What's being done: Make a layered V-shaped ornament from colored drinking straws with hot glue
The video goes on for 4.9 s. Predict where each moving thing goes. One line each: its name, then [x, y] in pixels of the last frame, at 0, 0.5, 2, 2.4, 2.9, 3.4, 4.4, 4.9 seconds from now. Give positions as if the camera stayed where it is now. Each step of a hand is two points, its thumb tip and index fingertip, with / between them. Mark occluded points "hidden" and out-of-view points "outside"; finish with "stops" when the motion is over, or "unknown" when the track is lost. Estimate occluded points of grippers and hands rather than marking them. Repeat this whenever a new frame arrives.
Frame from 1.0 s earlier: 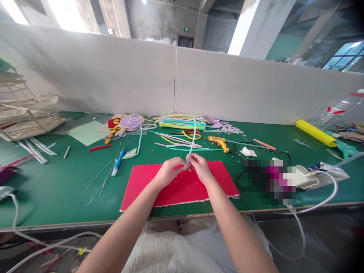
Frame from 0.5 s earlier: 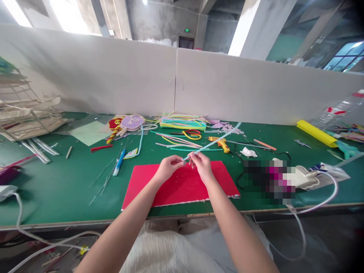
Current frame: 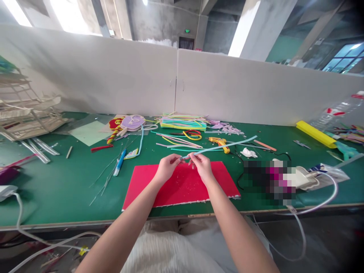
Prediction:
light blue pipe cleaner: [221, 147] [207, 147] [181, 110] [199, 143] [210, 154] [214, 154] [211, 165] [211, 165]
red and yellow scissors: [189, 135] [189, 135] [209, 162] [209, 172] [207, 170] [206, 170] [201, 169] [196, 155]
small light blue pipe cleaner piece: hidden hidden hidden hidden hidden hidden [181, 160] [172, 160]
left hand: [182, 158]/[183, 160] [178, 154]/[178, 157] [166, 144]/[167, 147] [178, 150]/[179, 154] [187, 155]/[187, 160] [187, 157]/[186, 162] [181, 158]/[181, 163] [173, 159]/[173, 162]
right hand: [191, 154]/[188, 156] [190, 151]/[185, 147] [205, 165]/[211, 165] [209, 171]/[210, 180] [198, 176]/[204, 178] [199, 177]/[206, 180] [196, 176]/[208, 177] [202, 160]/[199, 155]

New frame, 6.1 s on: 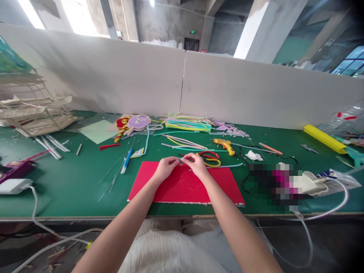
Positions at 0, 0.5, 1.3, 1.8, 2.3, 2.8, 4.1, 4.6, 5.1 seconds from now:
pink pipe cleaner: [187, 143] [187, 143] [187, 143] [187, 143] [187, 143] [185, 142] [194, 162] [200, 169] [208, 170]
left hand: [180, 160]/[183, 163] [170, 158]/[174, 159] [180, 166]/[182, 167] [180, 165]/[183, 166] [180, 164]/[183, 165] [174, 161]/[178, 162] [174, 155]/[174, 150] [178, 157]/[181, 157] [180, 162]/[180, 161]
right hand: [183, 158]/[184, 159] [182, 165]/[185, 166] [183, 166]/[186, 166] [183, 163]/[185, 165] [185, 163]/[186, 164] [187, 142]/[188, 139] [212, 167]/[209, 168] [199, 168]/[197, 163] [185, 164]/[185, 165]

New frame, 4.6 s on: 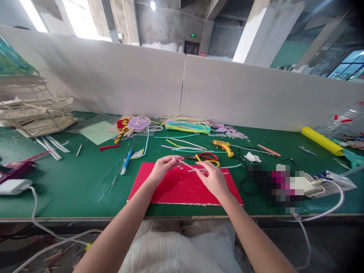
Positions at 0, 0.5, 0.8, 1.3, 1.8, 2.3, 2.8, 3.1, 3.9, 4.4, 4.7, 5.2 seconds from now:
pink pipe cleaner: [199, 171] [207, 171] [210, 168] [212, 167] [212, 163] [202, 158] [210, 159] [212, 160] [209, 154] [209, 156] [207, 158] [201, 156]
left hand: [178, 158]/[181, 158] [180, 163]/[180, 163] [181, 163]/[178, 163] [183, 167]/[182, 166] [182, 168]/[183, 169] [188, 182]/[188, 183] [177, 162]/[178, 166] [178, 166]/[181, 167] [183, 170]/[182, 170] [184, 172]/[184, 173] stops
right hand: [199, 170]/[197, 165] [184, 166]/[185, 166] [186, 165]/[186, 165] [189, 166]/[187, 165] [187, 169]/[186, 168] [189, 180]/[189, 179] [186, 166]/[185, 165] [188, 165]/[185, 165] [188, 169]/[188, 170] [191, 169]/[192, 171] stops

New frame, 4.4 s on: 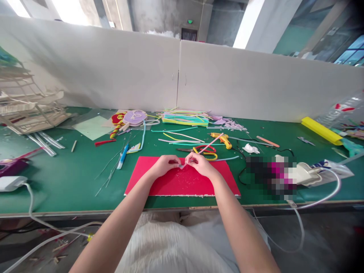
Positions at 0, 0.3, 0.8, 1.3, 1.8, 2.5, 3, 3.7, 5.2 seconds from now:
pink pipe cleaner: [205, 148] [204, 150] [198, 149] [196, 149] [197, 148] [198, 148] [204, 148] [203, 146] [210, 150]

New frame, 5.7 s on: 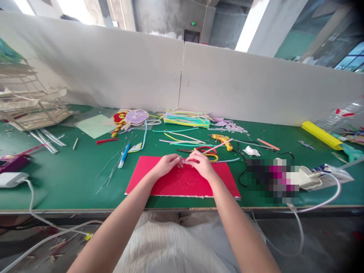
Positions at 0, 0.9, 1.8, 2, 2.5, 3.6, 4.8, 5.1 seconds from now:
pink pipe cleaner: [210, 150] [211, 151] [202, 137] [216, 143] [210, 146] [215, 146] [222, 155] [223, 156]
left hand: [182, 157]/[183, 163] [183, 161]/[183, 161] [179, 156]/[178, 157] [179, 156]/[179, 156] [179, 155]/[178, 156] [179, 156]/[180, 157] [179, 156]/[180, 161] [179, 156]/[180, 161]
right hand: [187, 162]/[186, 162] [186, 162]/[184, 161] [184, 153]/[184, 154] [183, 155]/[184, 155] [183, 155]/[184, 155] [183, 156]/[184, 158] stops

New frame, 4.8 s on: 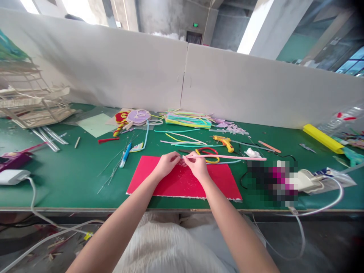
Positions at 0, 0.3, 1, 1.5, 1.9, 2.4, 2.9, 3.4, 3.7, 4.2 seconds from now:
pink pipe cleaner: [224, 157] [225, 158] [225, 158] [217, 154] [214, 147] [211, 146] [213, 149] [212, 146] [212, 146] [199, 150]
right hand: [184, 157]/[186, 160] [184, 157]/[186, 160] [183, 157]/[186, 159] [184, 155]/[187, 159] [186, 153]/[188, 155] [187, 153]/[188, 155] [184, 156]/[185, 157] [185, 155]/[186, 156] [185, 155]/[186, 156] [204, 154]/[203, 154]

